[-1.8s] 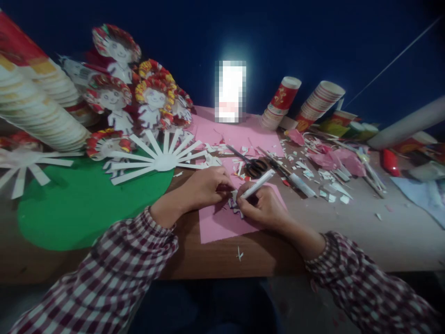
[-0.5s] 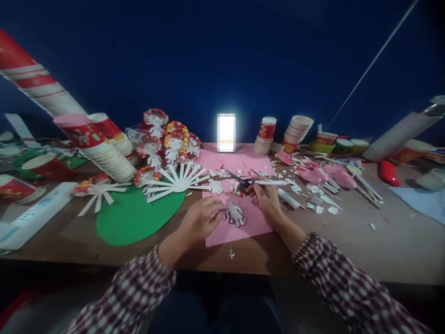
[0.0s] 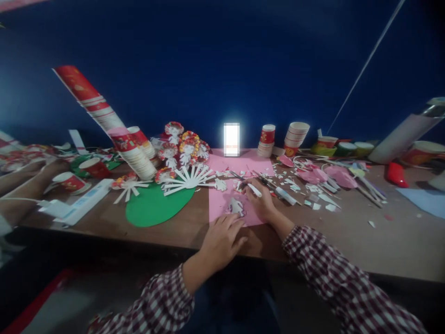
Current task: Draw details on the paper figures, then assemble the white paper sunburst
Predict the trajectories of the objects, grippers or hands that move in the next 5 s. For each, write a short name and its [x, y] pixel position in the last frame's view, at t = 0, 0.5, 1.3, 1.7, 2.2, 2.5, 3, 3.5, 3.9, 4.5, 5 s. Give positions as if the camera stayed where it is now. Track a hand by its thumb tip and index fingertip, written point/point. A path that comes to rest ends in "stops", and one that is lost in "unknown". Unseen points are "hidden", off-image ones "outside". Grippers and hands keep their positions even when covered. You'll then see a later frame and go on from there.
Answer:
white marker pen: [254, 189] [254, 190] [254, 192] [254, 192] [253, 193] [254, 194] [254, 192] [258, 186] [262, 179] [250, 182] [244, 183]
small white paper figure cutout: [236, 207] [236, 204] [227, 203] [221, 196] [229, 199] stops
left hand: [245, 238]/[245, 221] [253, 229]/[243, 208] [235, 223]/[231, 212] [227, 214]/[225, 203] [231, 211]/[229, 207] [234, 210]/[231, 204] [231, 207]/[229, 206] [231, 211]/[228, 209] [231, 216]/[228, 210] stops

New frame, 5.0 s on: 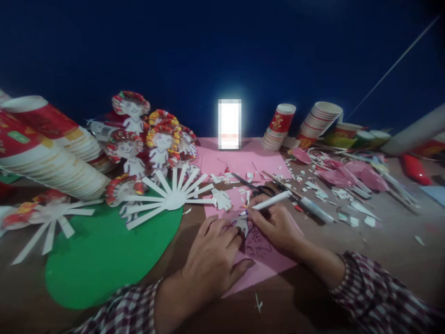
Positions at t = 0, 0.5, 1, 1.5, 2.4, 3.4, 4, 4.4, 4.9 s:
white marker pen: [268, 202] [267, 199] [271, 199] [269, 199] [262, 204] [263, 203] [261, 206] stops
right hand: [250, 209]/[249, 213] [251, 206]/[252, 208] [251, 206]/[252, 208] [251, 207]/[249, 208] [247, 211]/[246, 215] [247, 212]/[245, 214] [245, 214]/[240, 216] stops

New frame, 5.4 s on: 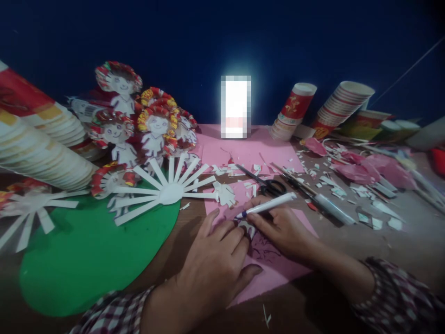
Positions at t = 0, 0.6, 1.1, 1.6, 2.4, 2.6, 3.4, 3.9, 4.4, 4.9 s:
white marker pen: [268, 205] [268, 204] [267, 205] [270, 202] [267, 205] [267, 205] [270, 200] [269, 202] [271, 200] [276, 195]
right hand: [249, 213]/[245, 216] [249, 212]/[245, 214] [249, 213]/[245, 216] [252, 211]/[248, 215] [249, 213]/[249, 222] [250, 212]/[248, 219] [254, 208]/[251, 214] [252, 210]/[250, 215] [253, 209]/[252, 214] [259, 202]/[257, 206]

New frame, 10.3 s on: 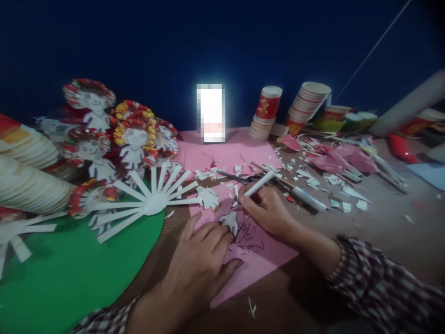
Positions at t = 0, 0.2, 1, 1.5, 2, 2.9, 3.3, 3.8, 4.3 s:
white marker pen: [256, 187] [258, 186] [266, 192] [267, 196] [265, 203] [274, 208] [277, 207] [272, 205] [271, 205]
left hand: [238, 255]/[236, 237] [235, 247]/[234, 239] [190, 212]/[192, 205] [202, 216]/[201, 213] [205, 217]/[202, 214] [198, 215]/[202, 211] stops
right hand: [241, 196]/[240, 201] [242, 193]/[241, 196] [253, 197]/[244, 187] [261, 189]/[252, 180] [260, 196]/[251, 187] [267, 204]/[258, 193] stops

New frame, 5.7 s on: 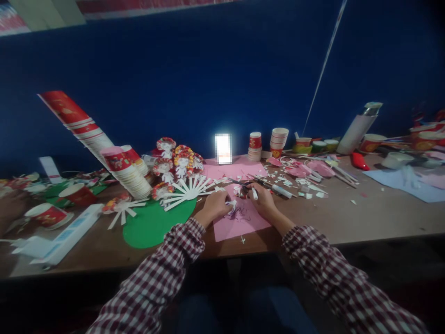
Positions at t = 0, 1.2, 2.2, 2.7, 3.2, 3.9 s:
white marker pen: [254, 194] [255, 195] [257, 180] [237, 188] [236, 193] [235, 194]
small white paper figure cutout: [232, 206] [222, 214] [225, 210] stops
left hand: [231, 204]/[229, 202] [218, 209]/[220, 206] [220, 220]/[223, 219] stops
right hand: [250, 192]/[246, 188] [250, 190]/[247, 184] [246, 185]/[247, 185] [228, 193]/[229, 197] [227, 199]/[228, 201] [227, 200]/[227, 201]

